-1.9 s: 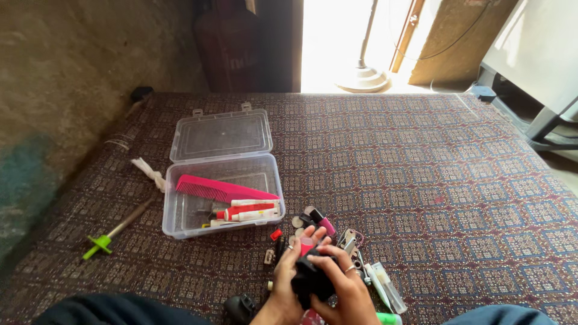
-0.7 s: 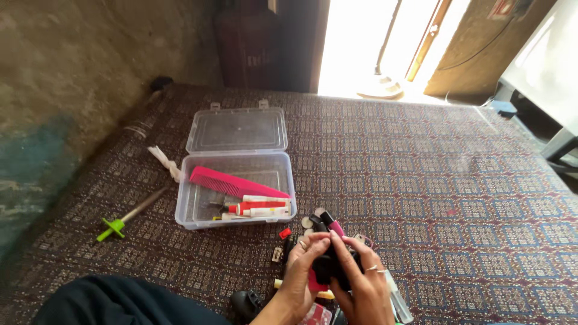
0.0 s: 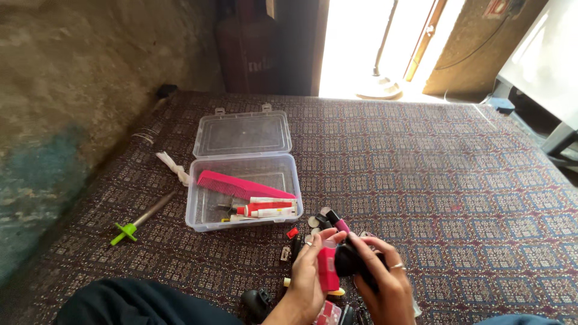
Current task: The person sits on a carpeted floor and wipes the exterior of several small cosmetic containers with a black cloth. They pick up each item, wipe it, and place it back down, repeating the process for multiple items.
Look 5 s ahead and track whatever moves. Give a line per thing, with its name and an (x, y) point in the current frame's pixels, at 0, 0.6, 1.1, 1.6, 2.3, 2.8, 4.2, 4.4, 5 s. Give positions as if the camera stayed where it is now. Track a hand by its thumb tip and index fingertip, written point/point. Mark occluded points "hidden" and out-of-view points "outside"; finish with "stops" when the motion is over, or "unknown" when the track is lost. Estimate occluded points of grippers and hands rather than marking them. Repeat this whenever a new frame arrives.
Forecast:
black cloth: (354, 261) (335, 288) (383, 255) (330, 276) (366, 260) (339, 272) (342, 273) (373, 258) (337, 274)
pink rectangular cosmetic tube: (329, 265) (316, 250) (312, 258) (327, 247) (333, 258) (324, 238) (318, 235) (309, 246) (323, 273)
left hand: (314, 234)/(333, 231) (308, 228)/(319, 227) (302, 238)/(317, 229) (317, 240)/(326, 227) (322, 241)/(335, 233) (320, 230)/(321, 219) (305, 225)/(311, 215) (294, 222)/(312, 225) (306, 240)/(339, 248)
right hand: (357, 275)/(356, 238) (342, 299)/(330, 273) (379, 260)/(386, 235) (331, 285)/(327, 261) (368, 272)/(368, 243) (343, 280)/(334, 255) (350, 279)/(339, 259) (378, 259)/(374, 236) (339, 278)/(337, 264)

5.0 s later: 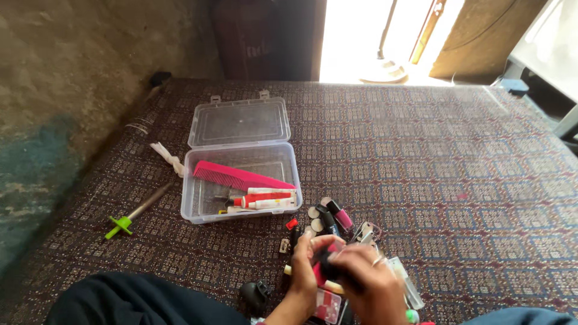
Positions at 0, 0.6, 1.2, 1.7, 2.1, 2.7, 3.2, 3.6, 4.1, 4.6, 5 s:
black cloth: (336, 269) (349, 254) (331, 272) (339, 261) (377, 269) (379, 258) (375, 256) (371, 255) (375, 258) (366, 254) (369, 256)
pink rectangular cosmetic tube: (323, 266) (327, 266) (327, 260) (318, 267) (325, 251) (329, 243) (329, 241) (329, 244) stops
left hand: (306, 233)/(339, 240) (311, 233)/(341, 241) (308, 232)/(342, 243) (307, 230)/(340, 239) (302, 220)/(338, 226) (321, 234)/(336, 210) (323, 231)/(338, 210) (322, 233)/(343, 217) (320, 236)/(339, 220) (318, 236)/(339, 219) (315, 236)/(340, 220)
right hand: (338, 273)/(336, 259) (346, 268)/(346, 251) (338, 274)/(332, 267) (337, 269)/(334, 255) (382, 270)/(379, 251) (386, 253)/(384, 236) (381, 251)/(379, 234) (376, 250)/(375, 234) (379, 252)/(377, 236) (365, 252)/(362, 236) (370, 252)/(366, 237)

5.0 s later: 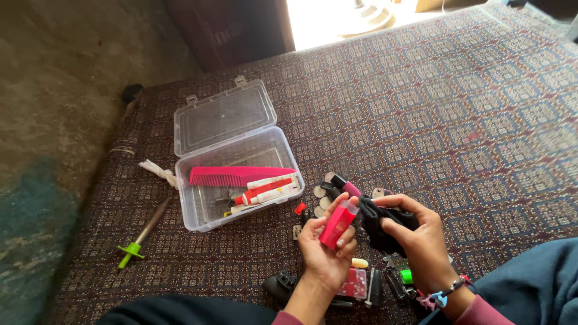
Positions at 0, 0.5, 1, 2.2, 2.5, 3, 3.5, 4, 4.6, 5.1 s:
black cloth: (381, 226) (352, 231) (349, 219) (336, 237) (334, 246) (336, 243) (365, 230) (387, 208) stops
pink rectangular cosmetic tube: (339, 225) (337, 231) (330, 231) (331, 229) (330, 224) (328, 229) (341, 321) outside (342, 226) (318, 221)
left hand: (322, 217)/(344, 195) (323, 208)/(353, 195) (306, 203)/(334, 199) (297, 206)/(335, 201) (294, 204)/(336, 203) (296, 202)/(337, 202) (311, 197)/(327, 216) outside (355, 224)/(351, 190) (307, 202)/(336, 208)
right hand: (382, 222)/(374, 207) (359, 239)/(350, 222) (344, 226)/(339, 211) (331, 241)/(327, 236) (336, 244)/(333, 240) (332, 248)/(328, 243) (366, 218)/(360, 203) (383, 192)/(384, 185) (396, 183)/(391, 179) (397, 185)/(391, 182)

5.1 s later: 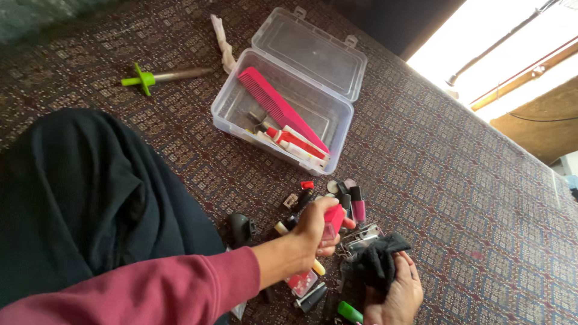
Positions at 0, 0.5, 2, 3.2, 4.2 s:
black cloth: (376, 260) (371, 258) (337, 247) (355, 241) (363, 250)
pink rectangular cosmetic tube: (331, 222) (329, 225) hidden (332, 239) (334, 251)
left hand: (331, 199)/(348, 225) (325, 199)/(326, 218) (338, 212)/(339, 223) (336, 210)/(349, 233) (333, 224)/(348, 236)
right hand: (399, 255)/(396, 247) (380, 251)/(386, 240) (340, 241)/(347, 233) (359, 241)/(368, 241) (374, 246)/(382, 242)

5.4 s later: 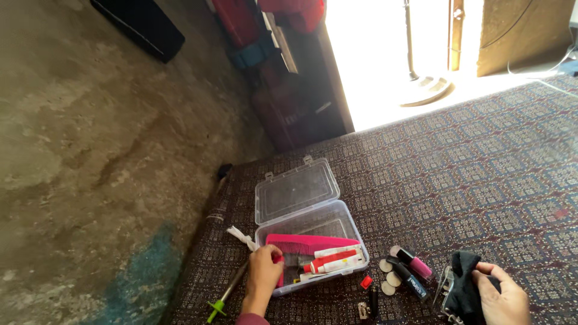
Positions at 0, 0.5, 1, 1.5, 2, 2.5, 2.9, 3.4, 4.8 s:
black cloth: (466, 285) (471, 292) (548, 284) (545, 288) (490, 300) (466, 320) (546, 284) (537, 274) (438, 324)
pink rectangular cosmetic tube: (278, 269) (275, 273) (273, 285) stops
red lipstick: outside outside outside outside outside outside (420, 316) (424, 311) outside
red and clear lipstick cap: outside outside outside outside (427, 314) (438, 322) (515, 279) outside hidden
left hand: (281, 261)/(282, 253) (275, 267)/(275, 264) outside outside (422, 317)/(423, 307) outside/(439, 305) outside/(425, 309) (429, 320)/(426, 308) (415, 309)/(421, 303)
right hand: (475, 271)/(473, 268) (479, 271)/(474, 266) (571, 267)/(551, 260) (572, 273)/(556, 267) (507, 282)/(492, 278) (449, 316)/(447, 303) (522, 270)/(530, 258) (540, 263)/(535, 259) outside/(435, 317)

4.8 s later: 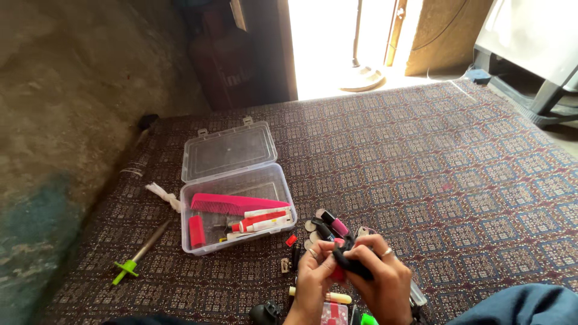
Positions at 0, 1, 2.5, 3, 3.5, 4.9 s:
black cloth: (352, 259) (356, 303) (366, 300) (397, 240) (401, 238) (354, 297)
red lipstick: (338, 263) (346, 262) (357, 257) hidden hidden (335, 257)
left hand: (335, 250)/(340, 245) (344, 256)/(346, 253) (361, 272)/(362, 248) unknown
right hand: (345, 265)/(350, 253) (345, 284)/(336, 275) (365, 268)/(355, 241) (413, 224)/(404, 222) (415, 224)/(409, 222) (337, 278)/(337, 265)

